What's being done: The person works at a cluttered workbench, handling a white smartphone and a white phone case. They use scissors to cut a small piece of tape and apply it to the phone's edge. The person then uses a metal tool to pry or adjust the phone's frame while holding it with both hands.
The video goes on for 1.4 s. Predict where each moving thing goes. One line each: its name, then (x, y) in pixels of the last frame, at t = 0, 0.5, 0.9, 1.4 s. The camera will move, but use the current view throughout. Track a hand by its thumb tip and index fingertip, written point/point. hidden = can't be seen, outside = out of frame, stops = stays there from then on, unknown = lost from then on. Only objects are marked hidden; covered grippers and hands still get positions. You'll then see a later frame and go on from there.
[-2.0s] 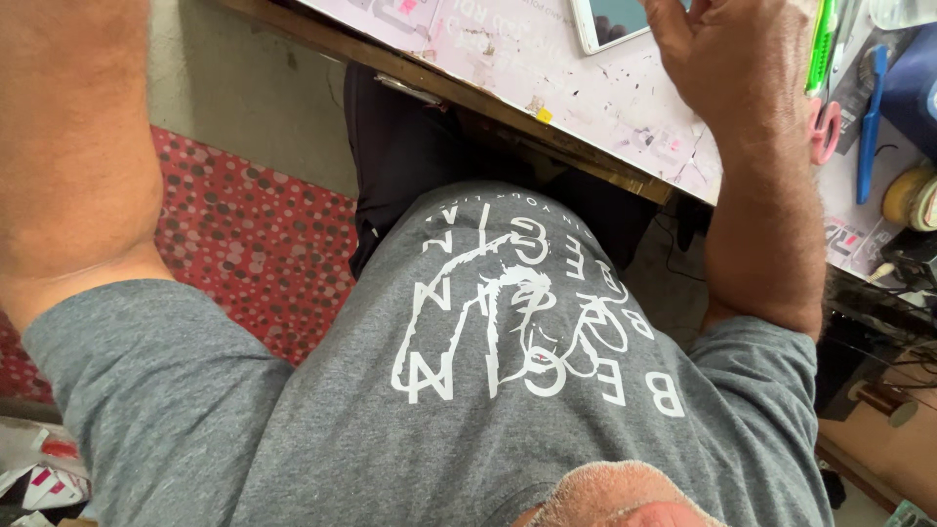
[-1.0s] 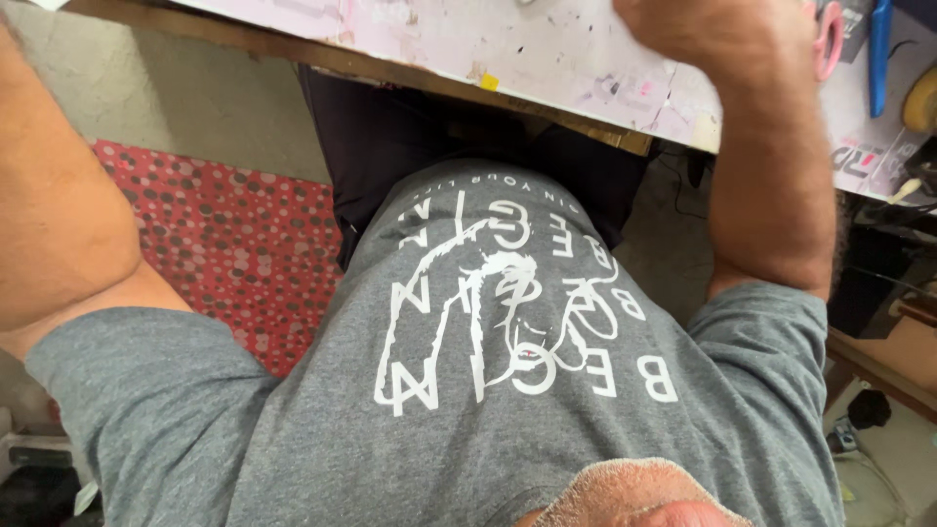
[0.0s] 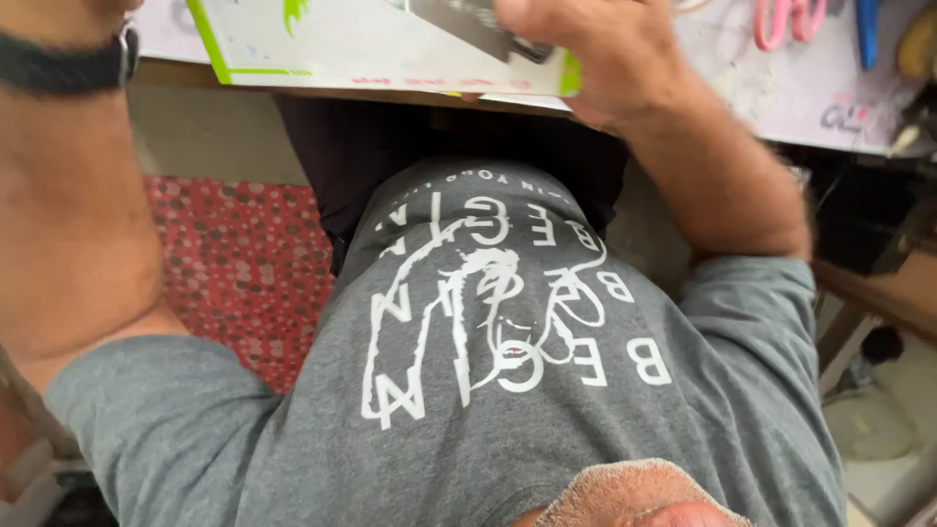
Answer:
white and green product box: (395, 37) outside outside hidden
small paper notepad: hidden (485, 36) outside (376, 47)
left hand: (301, 40)/(265, 32) outside outside (242, 48)/(251, 52)

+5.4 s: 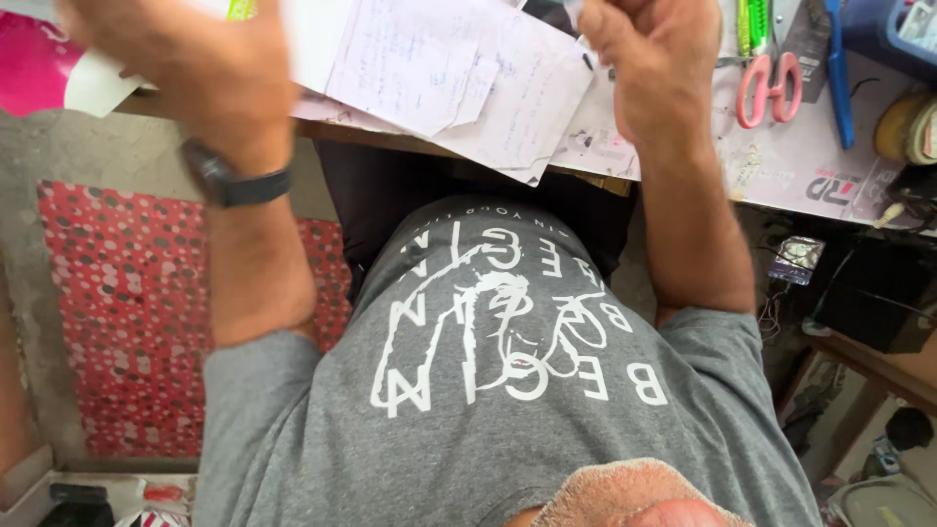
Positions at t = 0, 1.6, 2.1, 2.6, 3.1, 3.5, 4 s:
white and green product box: (271, 22) hidden hidden outside stops
small piece of tape: (574, 12) (589, 59) (588, 22) outside outside hidden hidden
left hand: outside (298, 16)/outside (566, 36)/(557, 47) outside outside outside outside
right hand: (583, 14)/(600, 16) (613, 72)/(654, 30) (592, 50)/(622, 28) outside outside outside outside

